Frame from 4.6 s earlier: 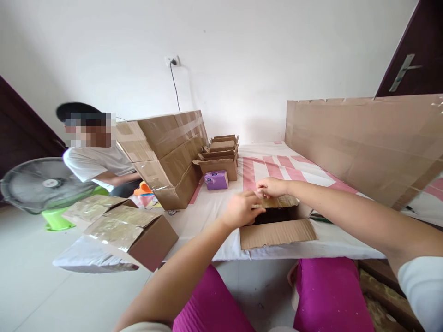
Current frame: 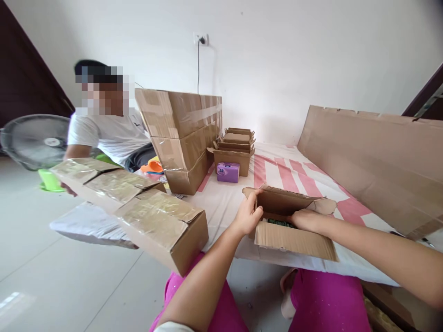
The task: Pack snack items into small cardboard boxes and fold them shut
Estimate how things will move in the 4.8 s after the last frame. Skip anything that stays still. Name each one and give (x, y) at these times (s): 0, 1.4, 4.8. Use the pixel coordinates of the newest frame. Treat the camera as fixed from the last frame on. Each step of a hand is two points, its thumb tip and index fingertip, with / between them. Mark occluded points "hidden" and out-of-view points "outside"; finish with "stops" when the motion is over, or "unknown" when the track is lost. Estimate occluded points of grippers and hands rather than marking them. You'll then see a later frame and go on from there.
small open cardboard box: (291, 224) (244, 136) (244, 136)
small taped cardboard box: (165, 229) (211, 220) (227, 204)
green and white packet: (279, 222) (293, 233) (298, 233)
left hand: (259, 209)/(262, 191) (232, 236)/(213, 218) (290, 179)/(284, 178)
right hand: (291, 220)/(289, 222) (298, 239)/(294, 235) (300, 242)/(296, 229)

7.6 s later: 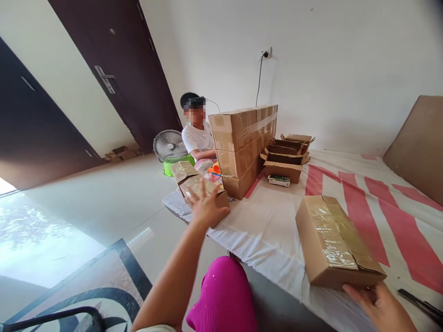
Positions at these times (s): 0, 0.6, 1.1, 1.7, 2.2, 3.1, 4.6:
small taped cardboard box: (335, 242) (309, 230) (303, 220) (303, 220) (303, 220) (303, 220) (303, 215)
small taped cardboard box: (206, 198) (253, 225) (275, 207) (275, 207) (275, 207) (281, 193) (247, 221)
small taped cardboard box: (184, 172) (184, 172) (187, 174) (178, 193) (227, 215) (230, 208) (230, 208)
left hand: (230, 211)/(223, 189) (233, 240)/(246, 226) (212, 179)/(202, 171) (174, 200)/(159, 197) (212, 224)/(206, 207) (286, 206)/(278, 195) (308, 237)/(310, 226)
right hand: (348, 286)/(356, 284) (321, 265)/(325, 251) (311, 257)/(314, 247) (310, 256)/(311, 252) (311, 258)/(310, 256) (311, 257)/(311, 257) (341, 258)/(335, 254)

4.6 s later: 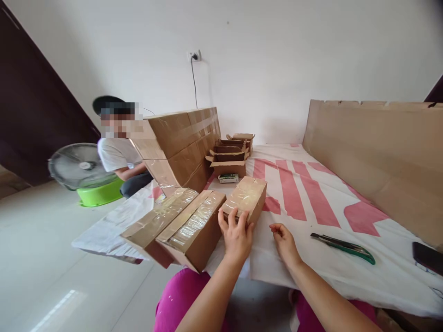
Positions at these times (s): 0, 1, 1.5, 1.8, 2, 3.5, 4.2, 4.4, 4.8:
small taped cardboard box: (244, 205) (276, 239) (281, 240) (285, 241) (285, 241) (291, 242) (294, 243) (293, 247) (298, 243)
green utility knife: (345, 247) (345, 247) (345, 247) (345, 247) (345, 247) (317, 214) (342, 221) (342, 224) (352, 272)
left hand: (247, 222)/(247, 212) (251, 247)/(254, 241) (250, 228)/(244, 216) (252, 232)/(246, 226) (252, 233)/(248, 226) (246, 227)/(247, 232) (249, 237)/(253, 236) (244, 251)/(254, 257) (227, 216)/(229, 218)
right hand: (274, 230)/(271, 228) (365, 311)/(354, 292) unknown

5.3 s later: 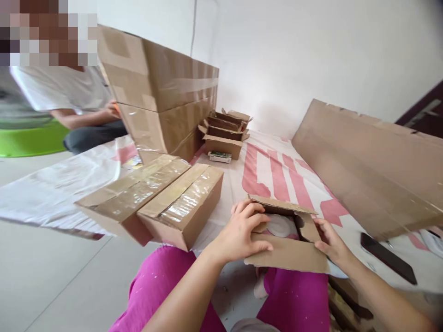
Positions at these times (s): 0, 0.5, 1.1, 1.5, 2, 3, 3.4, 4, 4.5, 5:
small taped cardboard box: (285, 236) (257, 220) (258, 228) (258, 229) (261, 229) (272, 241) (270, 235) (282, 239) (284, 241) (290, 200)
green utility knife: (320, 246) (316, 238) (334, 256) stops
pink and white soft pack: (280, 226) (280, 226) (280, 226) (280, 226) (280, 226) (280, 226) (280, 226) (279, 232) (280, 237) (297, 212)
left hand: (274, 245)/(270, 223) (248, 213)/(246, 217) (251, 222)/(250, 224) (252, 223)/(252, 226) (251, 223)/(252, 227) (258, 229)/(262, 220) (242, 207)/(239, 195) (249, 218)/(250, 218) (263, 297)/(278, 240) (260, 232)/(264, 231)
right hand: (317, 240)/(309, 222) (321, 227)/(315, 226) (300, 251)/(303, 246) (300, 252)/(301, 250) (371, 248)/(378, 251) (292, 262)/(286, 245) (314, 237)/(303, 222) (295, 241)/(279, 221) (294, 241)/(282, 229) (315, 213)/(303, 199)

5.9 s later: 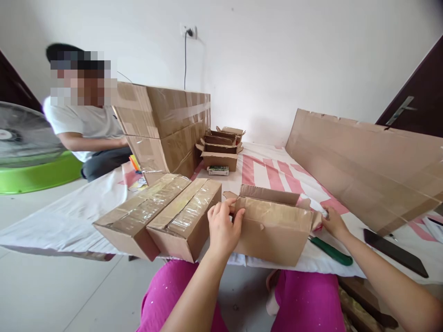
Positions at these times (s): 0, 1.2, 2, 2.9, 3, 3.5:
small taped cardboard box: (273, 226) (265, 224) (266, 222) (269, 234) (269, 238) (269, 248)
pink and white soft pack: (311, 206) hidden (298, 201) stops
left hand: (240, 209)/(236, 201) (242, 216)/(243, 208) (245, 221)/(242, 201) (252, 251)/(249, 246) (253, 247)/(250, 235) (243, 232)/(245, 218)
right hand: (316, 212)/(319, 209) (283, 224)/(275, 205) (283, 225)/(275, 204) (294, 211)/(287, 203) (299, 213)/(289, 216) (296, 242)/(295, 242)

